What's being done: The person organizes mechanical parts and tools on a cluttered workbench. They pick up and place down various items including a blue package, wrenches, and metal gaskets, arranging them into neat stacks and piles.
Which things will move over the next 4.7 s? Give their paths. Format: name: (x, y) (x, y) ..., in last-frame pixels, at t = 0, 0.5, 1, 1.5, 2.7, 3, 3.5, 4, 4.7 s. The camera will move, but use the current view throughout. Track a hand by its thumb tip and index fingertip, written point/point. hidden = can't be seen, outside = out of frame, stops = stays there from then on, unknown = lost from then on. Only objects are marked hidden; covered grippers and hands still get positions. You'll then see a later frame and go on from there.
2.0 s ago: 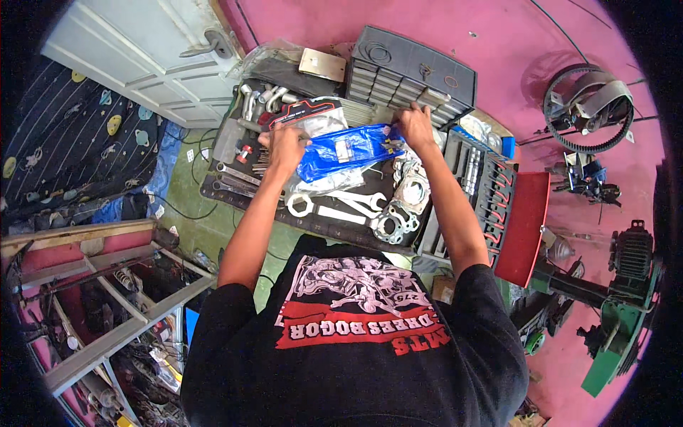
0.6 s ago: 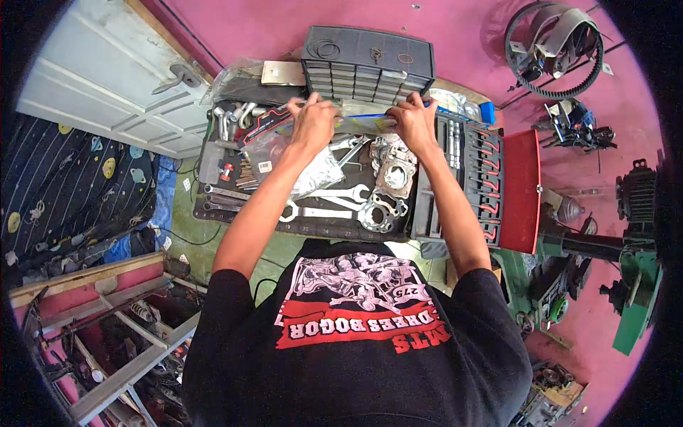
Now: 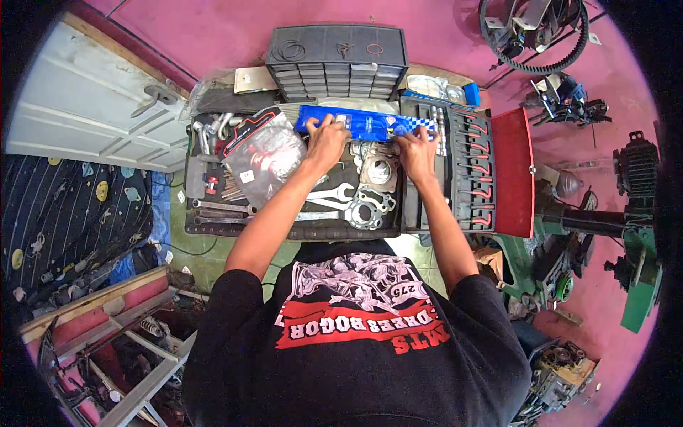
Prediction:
clear bag of coiled cable with black and red header: (267, 156) (267, 156) (267, 156) (267, 159) (266, 146) (285, 113) (387, 25) outside outside
left hand: (343, 138)/(348, 138) (382, 143)/(386, 141) (340, 135)/(341, 131) (248, 136)/(246, 129) (251, 117)/(250, 112) (278, 78)/(276, 75) outside unknown
right hand: (401, 148)/(397, 140) (415, 144)/(409, 131) (354, 142)/(349, 131) (284, 129)/(273, 118) (277, 103)/(270, 99) (309, 69)/(306, 65) outside unknown

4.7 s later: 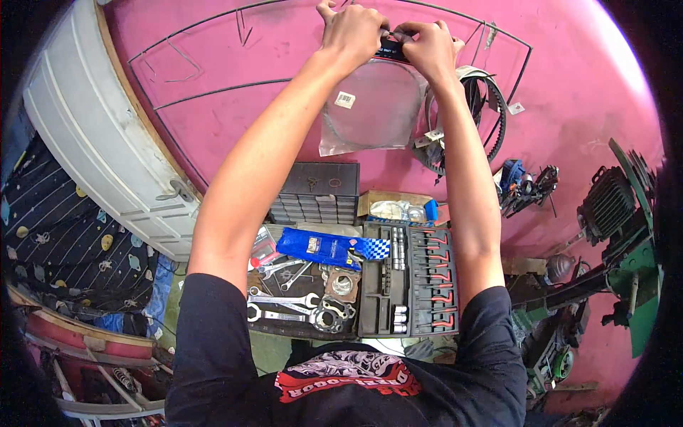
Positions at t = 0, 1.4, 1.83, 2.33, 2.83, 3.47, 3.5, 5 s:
clear bag of coiled cable with black and red header: (374, 99) (370, 104) (353, 99) (361, 103) (359, 104) (350, 107) stops
left hand: (374, 27)/(377, 30) (377, 44)/(373, 34) (365, 46)/(358, 35) (358, 38)/(352, 28) (356, 38)/(348, 30) (290, 178)/(289, 170) (286, 190)/(286, 183) (271, 262)/(271, 254)
right hand: (402, 37)/(397, 30) (387, 40)/(383, 30) (374, 40)/(371, 29) (374, 49)/(375, 43) (371, 45)/(371, 39) (309, 186)/(309, 179) (301, 199)/(301, 192) (287, 256)/(276, 247)

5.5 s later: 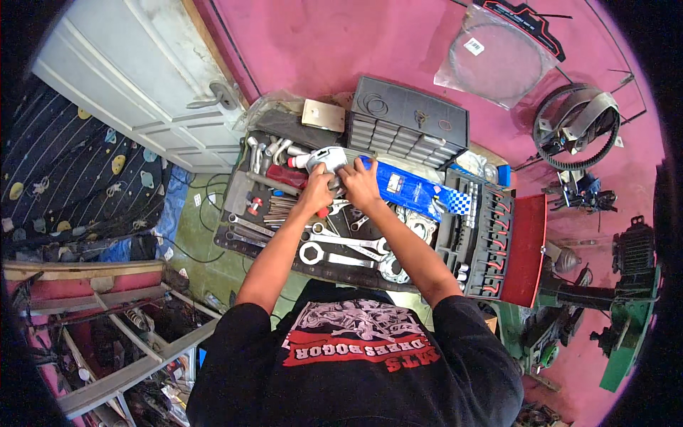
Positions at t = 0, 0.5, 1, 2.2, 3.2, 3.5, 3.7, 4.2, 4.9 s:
connecting pin blister pack: (328, 167) (350, 145) (414, 109) (570, 54) (530, 37) (518, 35) (512, 32) (508, 29) (516, 39)
left hand: (333, 190)/(330, 184) (351, 172)/(348, 165) (398, 141)/(395, 133) (520, 55)/(539, 42) (494, 48)/(506, 28) (488, 48)/(497, 30) (484, 46)/(495, 32) (474, 39)/(489, 27) (472, 49)/(480, 43)
right hand: (349, 187)/(341, 174) (366, 173)/(359, 152) (425, 142)/(421, 118) (555, 86)/(567, 61) (530, 70)/(537, 49) (519, 69)/(527, 50) (515, 67)/(521, 47) (507, 58)/(516, 42) (492, 59)/(493, 49)

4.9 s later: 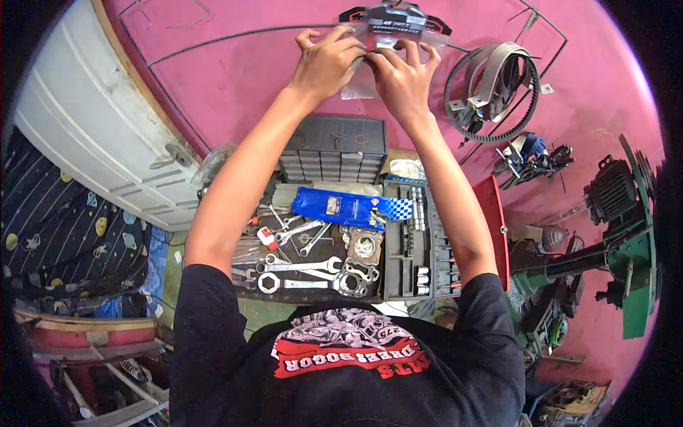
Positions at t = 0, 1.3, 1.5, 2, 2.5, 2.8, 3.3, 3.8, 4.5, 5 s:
Moto racing part pack with card backing: hidden (265, 156) (266, 155) (262, 160) (254, 155) (256, 152) (266, 150) (261, 133) (301, 106) (326, 100)
left hand: (355, 62)/(361, 54) (247, 174)/(252, 168) (247, 178)/(254, 168) (249, 173)/(253, 168) (246, 163)/(249, 157) (248, 157)/(253, 152) (256, 144)/(260, 140) (253, 120)/(254, 117) (281, 93)/(277, 90) (317, 98)/(325, 85)
right hand: (374, 64)/(372, 54) (263, 174)/(263, 169) (264, 172)/(264, 170) (264, 174)/(263, 171) (261, 166)/(258, 162) (266, 160)/(262, 154) (279, 146)/(275, 142) (278, 128)/(276, 115) (331, 108)/(335, 107) (347, 92)/(340, 89)

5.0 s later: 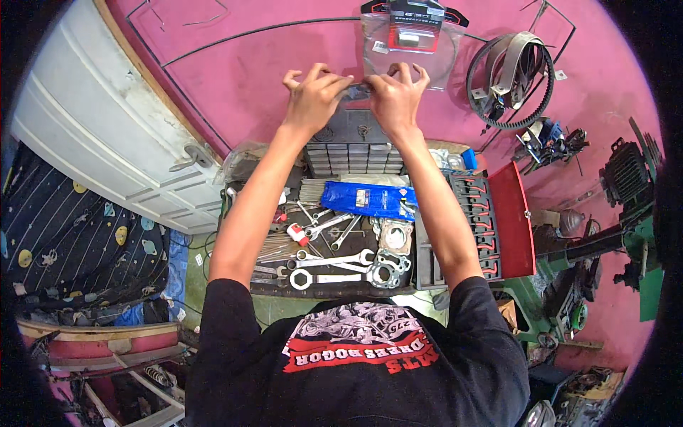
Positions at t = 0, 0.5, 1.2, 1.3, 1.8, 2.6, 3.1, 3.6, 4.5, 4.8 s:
Moto racing part pack with card backing: (355, 93) (368, 76) (394, 64) (397, 59) (415, 28) (420, 3) (413, 10) (408, 20) (413, 26) hidden
left hand: (343, 91)/(351, 78) (360, 69)/(352, 62) (377, 49)/(384, 43) (380, 42)/(387, 37) (395, 7)/(411, 3) outside outside outside (396, 0)/outside (413, 82)/(414, 72)
right hand: (373, 85)/(367, 81) (394, 74)/(387, 60) (420, 60)/(410, 48) (423, 54)/(411, 42) (441, 16)/(428, 4) outside outside (431, 5)/outside (438, 14)/outside (428, 82)/(421, 66)

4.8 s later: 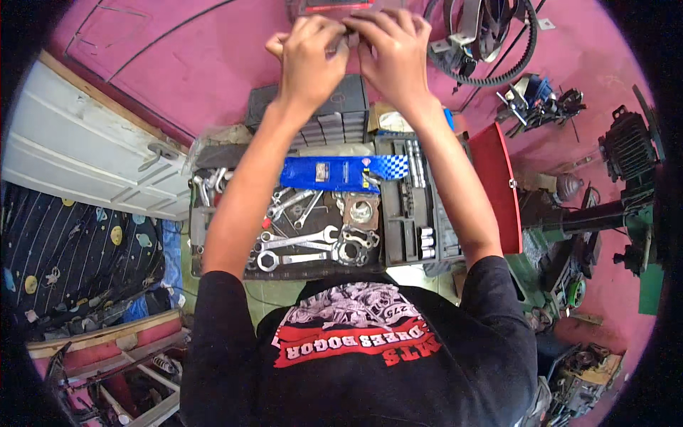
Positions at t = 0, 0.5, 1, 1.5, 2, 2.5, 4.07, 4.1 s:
dark metal cylinder gasket: (355, 246) (355, 246) (355, 246) (357, 250) (352, 249) (350, 248) (361, 150) (360, 147)
left hand: (342, 42)/(343, 31) (356, 177)/(355, 171) (355, 221)/(355, 213) (347, 241)/(349, 230) (348, 236)/(351, 227) (344, 236)/(350, 233) (352, 165)/(357, 153) (352, 160)/(357, 148)
right hand: (361, 40)/(346, 23) (364, 174)/(357, 164) (368, 222)/(365, 213) (361, 248)/(362, 239) (358, 248)/(358, 239) (357, 252)/(357, 245) (370, 164)/(371, 152) (371, 159)/(372, 147)

